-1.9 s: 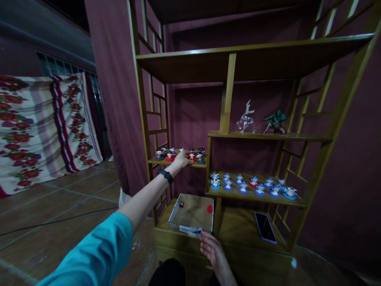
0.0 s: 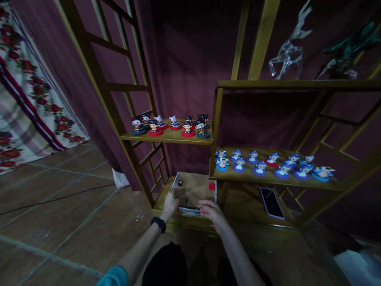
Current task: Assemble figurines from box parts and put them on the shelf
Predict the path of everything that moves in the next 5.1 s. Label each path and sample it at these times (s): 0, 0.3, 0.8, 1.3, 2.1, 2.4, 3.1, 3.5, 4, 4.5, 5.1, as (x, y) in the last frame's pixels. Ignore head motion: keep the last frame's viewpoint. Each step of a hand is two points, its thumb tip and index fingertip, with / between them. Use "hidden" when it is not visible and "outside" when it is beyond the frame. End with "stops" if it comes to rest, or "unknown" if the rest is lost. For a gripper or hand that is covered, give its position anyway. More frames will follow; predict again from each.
small black-haired figurine: (180, 183) (184, 185) (191, 188) (198, 192) hidden hidden (205, 197) (204, 197) (203, 194) (204, 196) (206, 195)
red round base: (212, 187) (212, 187) (212, 187) (212, 187) hidden hidden (190, 197) (194, 197) (197, 196) (199, 196) (196, 194)
left hand: (179, 196)/(180, 189) (185, 187)/(185, 182) (187, 185)/(187, 181) (202, 196)/(201, 188) unknown
right hand: (203, 207)/(201, 204) (200, 201)/(199, 199) (201, 200)/(198, 197) (204, 191)/(203, 190) (197, 202)/(197, 201) (199, 202)/(198, 202) (203, 197)/(203, 193) (202, 195)/(203, 194) (201, 193)/(202, 191) (203, 194)/(203, 191) (205, 193)/(205, 191)

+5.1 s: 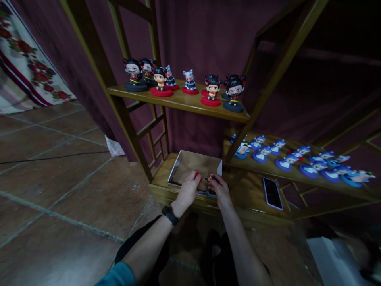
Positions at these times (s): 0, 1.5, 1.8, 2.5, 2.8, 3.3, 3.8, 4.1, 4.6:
small black-haired figurine: (211, 179) (210, 187) (211, 186) (210, 186) stops
red round base: (198, 176) hidden (194, 184) (197, 185) stops
left hand: (198, 187)/(206, 177) (196, 195)/(201, 188) (199, 189)/(200, 183) (195, 178)/(199, 183) (195, 177)/(200, 184) (197, 180)/(201, 181) (197, 178)/(202, 184) stops
right hand: (211, 178)/(211, 175) (209, 187)/(210, 183) (210, 186)/(210, 182) (208, 186)/(209, 181) (207, 187)/(208, 181) (207, 186)/(208, 181) (209, 185)/(209, 180) (208, 186)/(208, 180) (206, 186)/(206, 181)

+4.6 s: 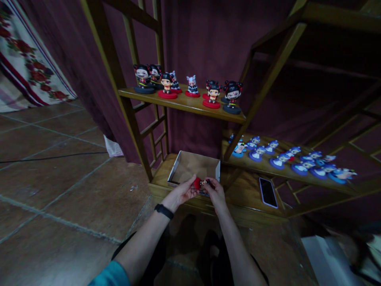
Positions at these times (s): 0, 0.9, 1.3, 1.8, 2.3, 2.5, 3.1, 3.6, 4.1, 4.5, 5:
left hand: (197, 176)/(200, 183) (199, 184)/(202, 175) (200, 187)/(202, 174) (201, 189)/(203, 175) (201, 185)/(202, 175) (201, 183)/(202, 177) (200, 182)/(201, 178) (200, 183)/(200, 180) (200, 182)/(200, 180) (202, 186)/(201, 181) (203, 187)/(201, 181)

